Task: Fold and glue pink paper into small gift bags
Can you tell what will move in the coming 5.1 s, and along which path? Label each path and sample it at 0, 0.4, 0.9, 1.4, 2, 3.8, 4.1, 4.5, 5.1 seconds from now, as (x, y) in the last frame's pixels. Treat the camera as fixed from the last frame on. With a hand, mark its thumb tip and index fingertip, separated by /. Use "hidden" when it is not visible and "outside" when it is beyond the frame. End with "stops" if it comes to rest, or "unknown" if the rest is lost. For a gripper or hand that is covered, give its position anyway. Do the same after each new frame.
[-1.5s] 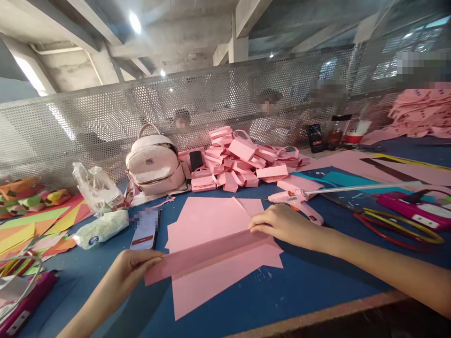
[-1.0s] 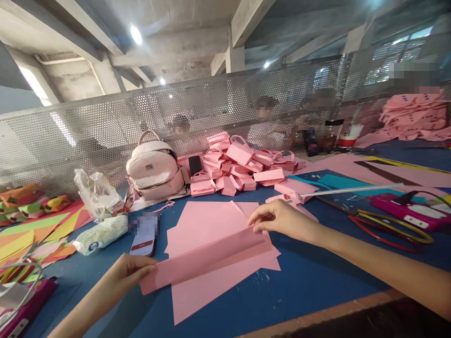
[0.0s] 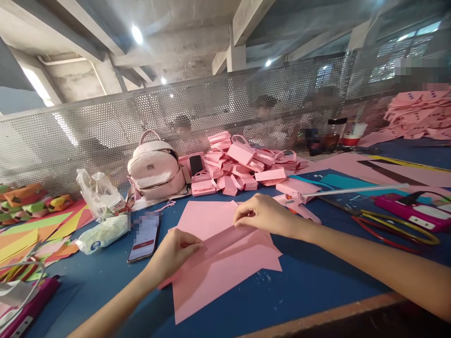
creased pink paper sheet: (211, 248) (208, 248) (210, 242) (214, 236) (213, 236) (220, 252) (219, 246) (215, 256) (216, 247)
left hand: (204, 243)/(201, 263) (178, 260)/(179, 269) (177, 252)/(182, 253) (189, 250)/(190, 239) (187, 250)/(197, 244) (186, 296)/(200, 273) (188, 293)/(201, 274) (182, 298)/(202, 274) (190, 279)/(198, 257)
right hand: (237, 222)/(235, 227) (239, 217)/(238, 223) (234, 224)/(231, 231) (222, 230)/(211, 236) (221, 232)/(211, 238) (234, 252)/(222, 243) (214, 292)/(194, 260) (238, 241)/(231, 215) (247, 234)/(238, 224)

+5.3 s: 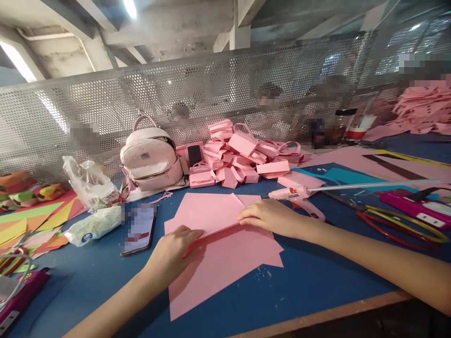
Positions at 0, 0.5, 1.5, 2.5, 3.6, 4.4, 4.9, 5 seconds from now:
creased pink paper sheet: (219, 232) (208, 227) (208, 246) (235, 248) (221, 223) (215, 239) (210, 237) (212, 234)
left hand: (198, 244)/(204, 233) (205, 216)/(198, 223) (209, 214)/(214, 216) (228, 255)/(221, 230) (192, 209)/(191, 218) (213, 228)/(217, 214) (211, 223)/(218, 212) (209, 219)/(217, 212)
right hand: (242, 220)/(238, 223) (240, 203)/(232, 181) (225, 272)/(211, 237) (262, 267)/(265, 270) (267, 222)/(257, 229) (224, 246)/(203, 217) (218, 229)/(210, 193) (219, 226)/(212, 193)

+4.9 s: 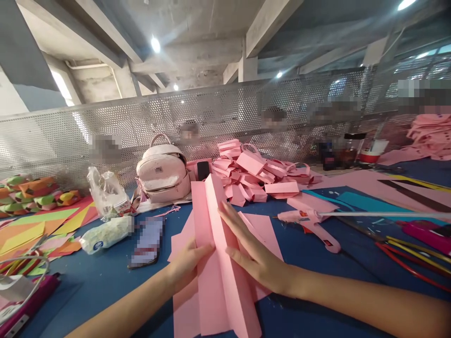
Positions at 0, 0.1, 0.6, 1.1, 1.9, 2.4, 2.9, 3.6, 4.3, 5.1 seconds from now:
creased pink paper sheet: (217, 255) (219, 254) (220, 252) (225, 252) (223, 256) (230, 259) (228, 260) (220, 283) (221, 285) (217, 285)
left hand: (219, 241)/(225, 231) (217, 237)/(224, 230) (219, 249)/(228, 237) (220, 242)/(204, 260) (209, 235)/(200, 249) (217, 241)/(208, 257) (211, 238)/(203, 254) (216, 254)/(198, 255) stops
right hand: (226, 248)/(219, 211) (226, 245)/(220, 211) (225, 250)/(231, 207) (226, 241)/(220, 228) (224, 248)/(219, 244) (222, 237)/(228, 243) (229, 230)/(224, 228) (228, 308)/(203, 264) (226, 241)/(223, 220) outside

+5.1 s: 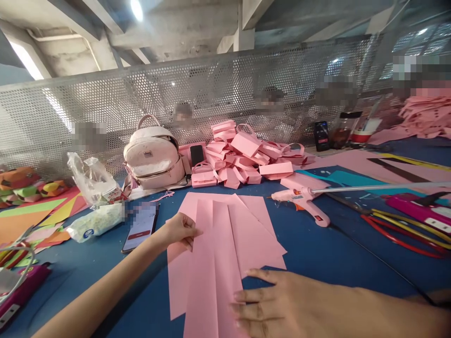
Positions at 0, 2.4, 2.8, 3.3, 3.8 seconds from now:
creased pink paper sheet: (213, 263) (205, 253) (207, 241) (213, 219) (225, 227)
left hand: (209, 233)/(191, 235) (193, 209)/(193, 192) (193, 210)/(196, 192) (194, 212)/(195, 204) (193, 217)/(187, 220)
right hand: outside/(233, 324) (177, 245)/(190, 198) (188, 225)/(188, 202) (213, 219)/(210, 205) (224, 201)/(229, 198)

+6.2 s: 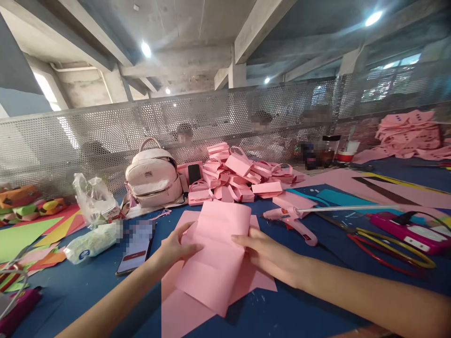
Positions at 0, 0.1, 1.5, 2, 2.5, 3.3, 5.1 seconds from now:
creased pink paper sheet: (215, 255) (213, 262) (223, 267) (228, 264) (230, 257) (222, 245) (211, 248)
left hand: (207, 245)/(204, 223) (201, 250)/(204, 227) (196, 296)/(210, 285) (197, 260)/(180, 236) (207, 277)/(205, 241) (198, 258)/(189, 235) (212, 274)/(226, 264)
right hand: (232, 234)/(226, 226) (243, 226)/(238, 213) (264, 268)/(255, 272) (257, 252)/(249, 224) (257, 251)/(248, 245) (250, 237)/(238, 228) (228, 265)/(211, 241)

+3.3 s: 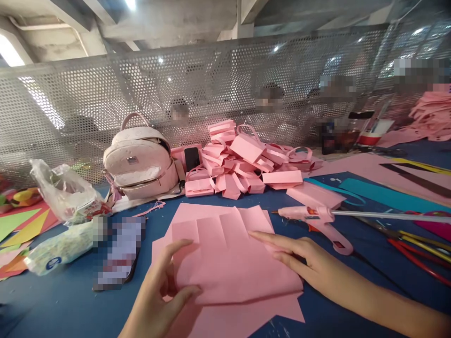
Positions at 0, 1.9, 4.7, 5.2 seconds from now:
creased pink paper sheet: (229, 260) (214, 257) hidden (228, 247)
left hand: (197, 279)/(186, 242) (215, 287)/(233, 277) unknown
right hand: (269, 250)/(250, 234) (238, 287)/(214, 252) unknown

